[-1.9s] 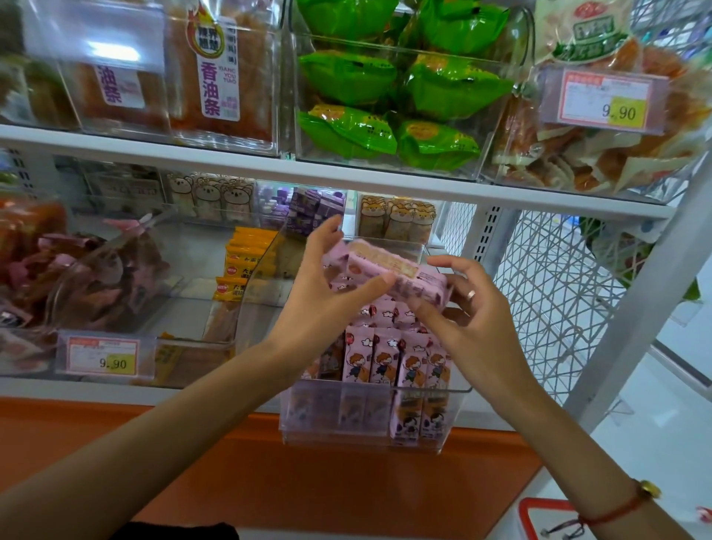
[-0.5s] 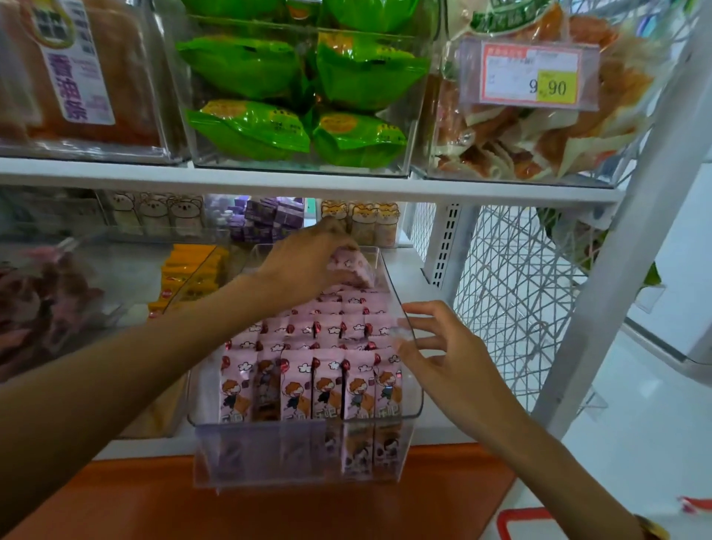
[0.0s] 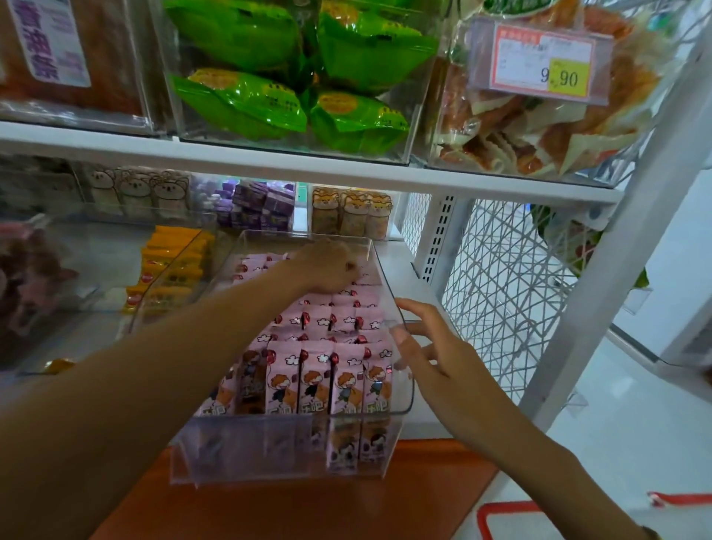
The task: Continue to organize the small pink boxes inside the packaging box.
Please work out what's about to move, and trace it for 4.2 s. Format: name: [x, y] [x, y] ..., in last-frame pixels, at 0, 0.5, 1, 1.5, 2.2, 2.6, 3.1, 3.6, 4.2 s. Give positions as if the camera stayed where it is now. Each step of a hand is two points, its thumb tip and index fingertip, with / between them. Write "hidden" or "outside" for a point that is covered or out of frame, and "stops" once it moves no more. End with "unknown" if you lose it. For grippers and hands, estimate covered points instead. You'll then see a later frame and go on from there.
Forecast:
small pink snack pack: hidden [368, 271] [310, 267] [321, 319] [294, 298] [297, 314] [325, 320] [310, 299] [351, 305]
left hand: [359, 265]/[346, 277] [368, 267]/[367, 262] [280, 204]/[282, 202] [278, 277]/[282, 253] [293, 288]/[289, 256] [276, 284]/[283, 304] [306, 343]/[320, 283] [296, 306]/[291, 274] [323, 332]/[319, 267]
right hand: [397, 329]/[387, 295] [396, 339]/[394, 327] [398, 324]/[401, 295] [308, 316]/[295, 313] [285, 350]/[306, 274] [313, 310]/[302, 304] [305, 350]/[320, 306] [288, 351]/[331, 278] [375, 303]/[402, 260]

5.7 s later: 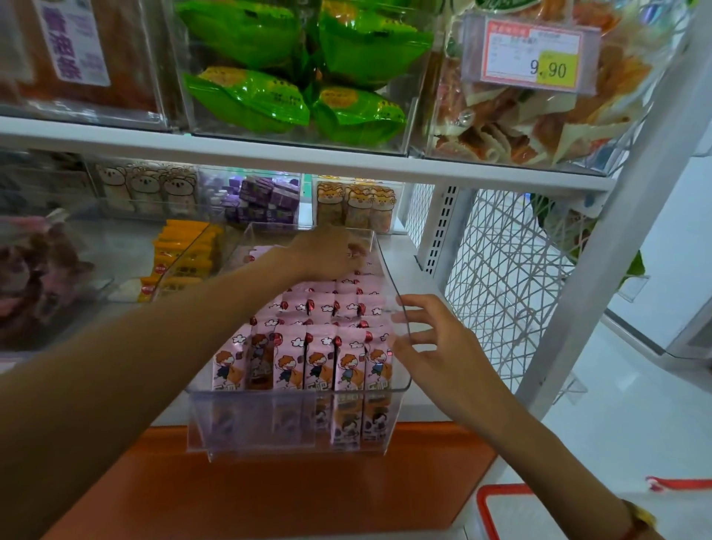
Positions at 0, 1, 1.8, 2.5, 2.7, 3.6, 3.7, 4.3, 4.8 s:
small pink snack pack: hidden [303, 277] [306, 292] [325, 276] [309, 288] [307, 269] [309, 279] [306, 234] [341, 272]
left hand: [367, 256]/[366, 256] [278, 219]/[288, 220] [291, 273]/[310, 247] [319, 303]/[320, 244] [300, 268]/[291, 216] [288, 251]/[282, 241] [291, 250]/[270, 219] [291, 250]/[280, 207] [349, 286]/[352, 246]
right hand: [389, 331]/[392, 294] [292, 300]/[307, 243] [303, 321]/[316, 271] [318, 300]/[326, 253] [319, 301]/[317, 267] [318, 305]/[326, 248] [327, 293]/[335, 245] [410, 272]/[417, 253] [391, 311]/[390, 287]

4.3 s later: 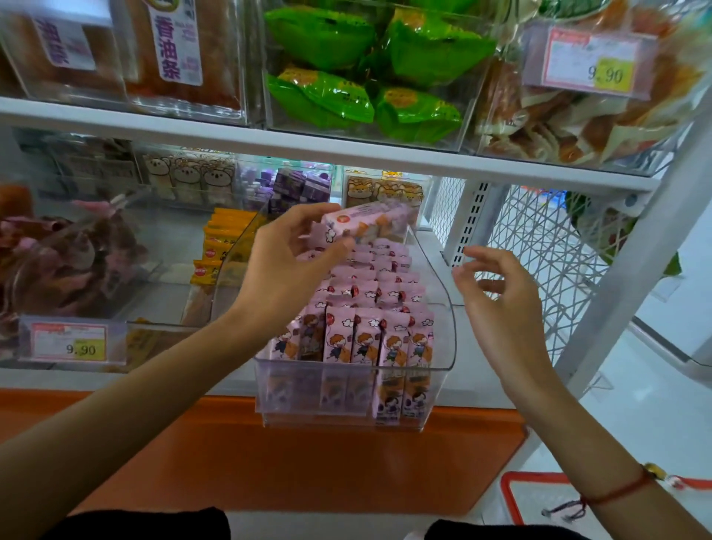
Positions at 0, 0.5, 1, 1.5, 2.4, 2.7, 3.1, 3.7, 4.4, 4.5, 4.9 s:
small pink snack pack: [365, 223] [385, 261] [405, 262] hidden hidden hidden hidden hidden hidden hidden hidden
small pink snack pack: hidden hidden hidden [409, 263] [352, 294] [339, 272] [373, 277] [400, 280] [374, 280] [371, 272] [405, 257]
left hand: [351, 237]/[342, 198] [394, 275]/[396, 237] [412, 270]/[400, 268] [414, 276]/[407, 273] [323, 240]/[327, 235] [353, 270]/[331, 252] [354, 257]/[355, 251] [392, 293]/[398, 249] [353, 257]/[352, 266] [347, 251]/[345, 256] [382, 273]/[359, 226]
right hand: [457, 261]/[464, 245] [436, 297]/[435, 276] [438, 300]/[437, 275] [437, 311]/[437, 273] [347, 289]/[345, 262] [338, 287]/[343, 263] [367, 298]/[379, 261] [387, 295]/[396, 261] [400, 272]/[382, 278] [397, 276]/[384, 258] [448, 250]/[453, 236]

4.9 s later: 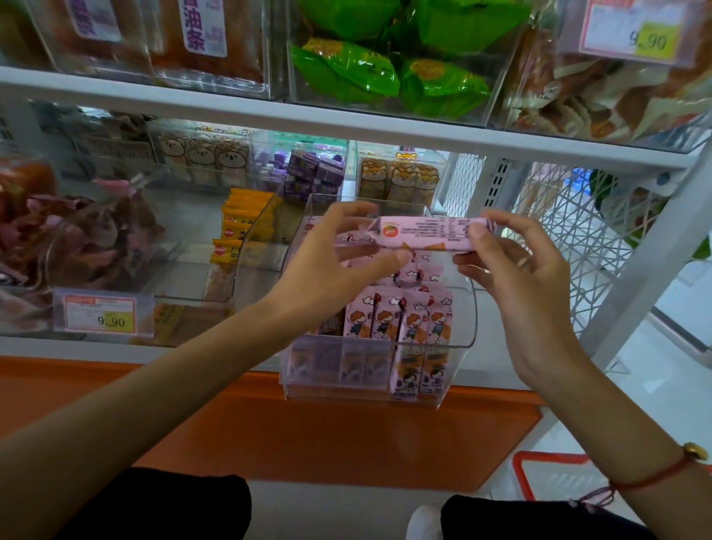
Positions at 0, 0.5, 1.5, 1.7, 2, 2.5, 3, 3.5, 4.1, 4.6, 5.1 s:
small pink snack pack: [429, 234] [398, 217] [421, 259] hidden hidden hidden hidden hidden hidden hidden hidden
small pink snack pack: hidden hidden hidden [431, 264] [433, 261] [407, 253] [380, 246] [399, 242] [430, 257] [383, 238] [396, 241]
left hand: [407, 249]/[383, 203] [392, 226]/[378, 204] [432, 251]/[406, 270] [439, 258]/[431, 256] [436, 235]/[433, 232] [376, 200]/[384, 202] [392, 229]/[364, 215] [402, 234]/[390, 226] [424, 282]/[427, 235] [370, 217]/[355, 190] [376, 223]/[359, 218]
right hand: [474, 227]/[479, 213] [466, 261]/[486, 234] [454, 289]/[459, 253] [456, 297]/[460, 252] [453, 296]/[458, 252] [418, 247]/[410, 212] [368, 265]/[381, 220] [389, 267]/[409, 236] [404, 277]/[428, 248] [403, 285]/[397, 233] [422, 260]/[419, 219]

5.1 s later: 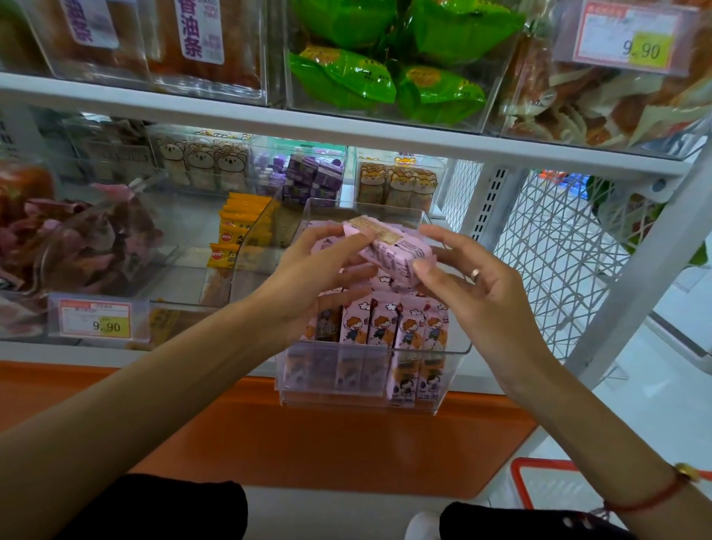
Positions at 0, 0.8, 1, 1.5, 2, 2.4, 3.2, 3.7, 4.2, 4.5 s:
small pink snack pack: [390, 247] [414, 220] [410, 235] [418, 259] [486, 219] [533, 231] [430, 264] hidden hidden hidden
small pink snack pack: hidden hidden hidden hidden hidden hidden hidden [425, 269] [428, 264] [424, 232]
left hand: [371, 229]/[355, 223] [400, 230]/[379, 194] [421, 240]/[399, 214] [422, 267]/[408, 239] [434, 245]/[440, 219] [434, 278]/[430, 274] [418, 289]/[438, 284] [431, 276]/[435, 271] [427, 232]/[429, 230] [410, 181]/[417, 180]
right hand: [417, 267]/[414, 225] [474, 242]/[465, 234] [459, 279]/[467, 254] [467, 294]/[467, 258] [462, 245]/[474, 221] [507, 243]/[540, 221] [433, 255]/[445, 225] [454, 304]/[451, 285] [453, 289]/[456, 268] [426, 229]/[428, 195]

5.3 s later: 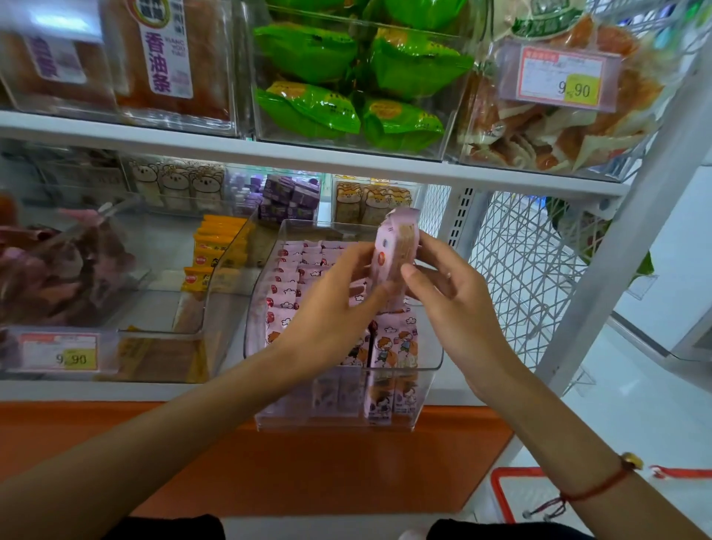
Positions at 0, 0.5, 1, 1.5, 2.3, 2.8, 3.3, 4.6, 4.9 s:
small pink snack pack: [395, 256] [408, 296] [399, 262] [408, 273] [491, 253] [429, 266] [403, 295] hidden hidden
small pink snack pack: hidden hidden hidden hidden hidden hidden hidden [393, 256] [405, 291]
left hand: [398, 281]/[395, 246] [399, 270]/[407, 300] [394, 291]/[395, 247] [417, 289]/[410, 237] [416, 321]/[406, 293] [412, 331]/[408, 313] [412, 332]/[411, 318] [387, 280]/[391, 244] [395, 268]/[409, 298]
right hand: [400, 265]/[399, 223] [408, 261]/[399, 272] [397, 280]/[407, 237] [418, 244]/[409, 253] [500, 236]/[519, 232] [423, 253]/[442, 227] [389, 303]/[392, 274] [402, 265]/[407, 233] [410, 263]/[407, 254]

